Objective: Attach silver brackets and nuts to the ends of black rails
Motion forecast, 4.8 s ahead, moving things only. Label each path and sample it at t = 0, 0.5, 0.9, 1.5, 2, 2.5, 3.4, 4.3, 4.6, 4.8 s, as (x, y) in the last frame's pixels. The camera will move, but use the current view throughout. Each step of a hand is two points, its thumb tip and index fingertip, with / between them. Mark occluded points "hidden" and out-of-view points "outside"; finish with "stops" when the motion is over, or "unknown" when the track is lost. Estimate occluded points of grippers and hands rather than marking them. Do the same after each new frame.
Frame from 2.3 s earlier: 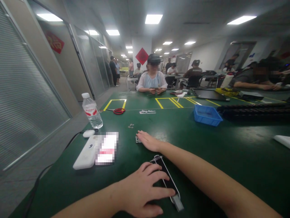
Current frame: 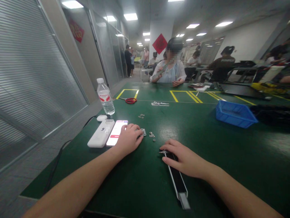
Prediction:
black rail with white frame: (176, 177) (176, 177) (176, 177) (176, 177) (176, 177) (171, 174) (171, 173) stops
single silver nut: (154, 140) hidden hidden hidden hidden hidden hidden (157, 150) stops
left hand: (143, 137)/(143, 135) (152, 148)/(156, 141) (150, 148)/(153, 145) (139, 134)/(146, 132) (144, 140)/(149, 138) (145, 142)/(152, 142) (152, 149)/(159, 147) (152, 150)/(157, 153) stops
right hand: (163, 159)/(159, 152) (163, 158)/(159, 152) (163, 159)/(160, 152) (164, 159)/(160, 150) (164, 159)/(168, 155) (161, 154)/(163, 152) (171, 150)/(173, 154) stops

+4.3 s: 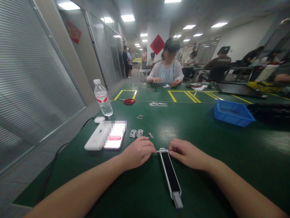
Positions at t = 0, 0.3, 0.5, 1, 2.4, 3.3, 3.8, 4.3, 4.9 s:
left hand: (151, 152)/(156, 155) (152, 152)/(156, 156) (152, 152)/(156, 156) (152, 152)/(156, 155) (152, 152)/(156, 152) (156, 157)/(159, 149) (156, 157)/(158, 153) (156, 155)/(157, 153) (153, 156)/(153, 155)

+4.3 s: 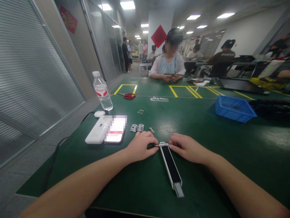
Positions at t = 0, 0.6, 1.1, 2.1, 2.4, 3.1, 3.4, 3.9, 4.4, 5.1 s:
left hand: (157, 149)/(158, 147) (154, 150)/(153, 149) (151, 145)/(154, 145) (155, 148)/(156, 148) (156, 147)/(157, 148) (155, 148)/(154, 148) (156, 150)/(154, 148) (156, 149)/(155, 147) (159, 148)/(156, 147) (160, 148)/(157, 147)

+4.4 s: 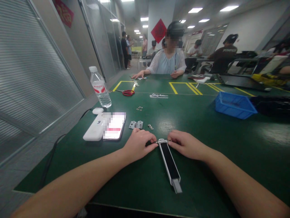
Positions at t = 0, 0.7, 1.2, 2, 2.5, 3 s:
black rail with white frame: (170, 162) (170, 162) (170, 162) (164, 162) stops
left hand: (157, 145)/(155, 144) (158, 145)/(155, 144) (156, 145)/(155, 143) (152, 143)/(153, 144) (152, 142)/(152, 143) (145, 139)/(151, 128)

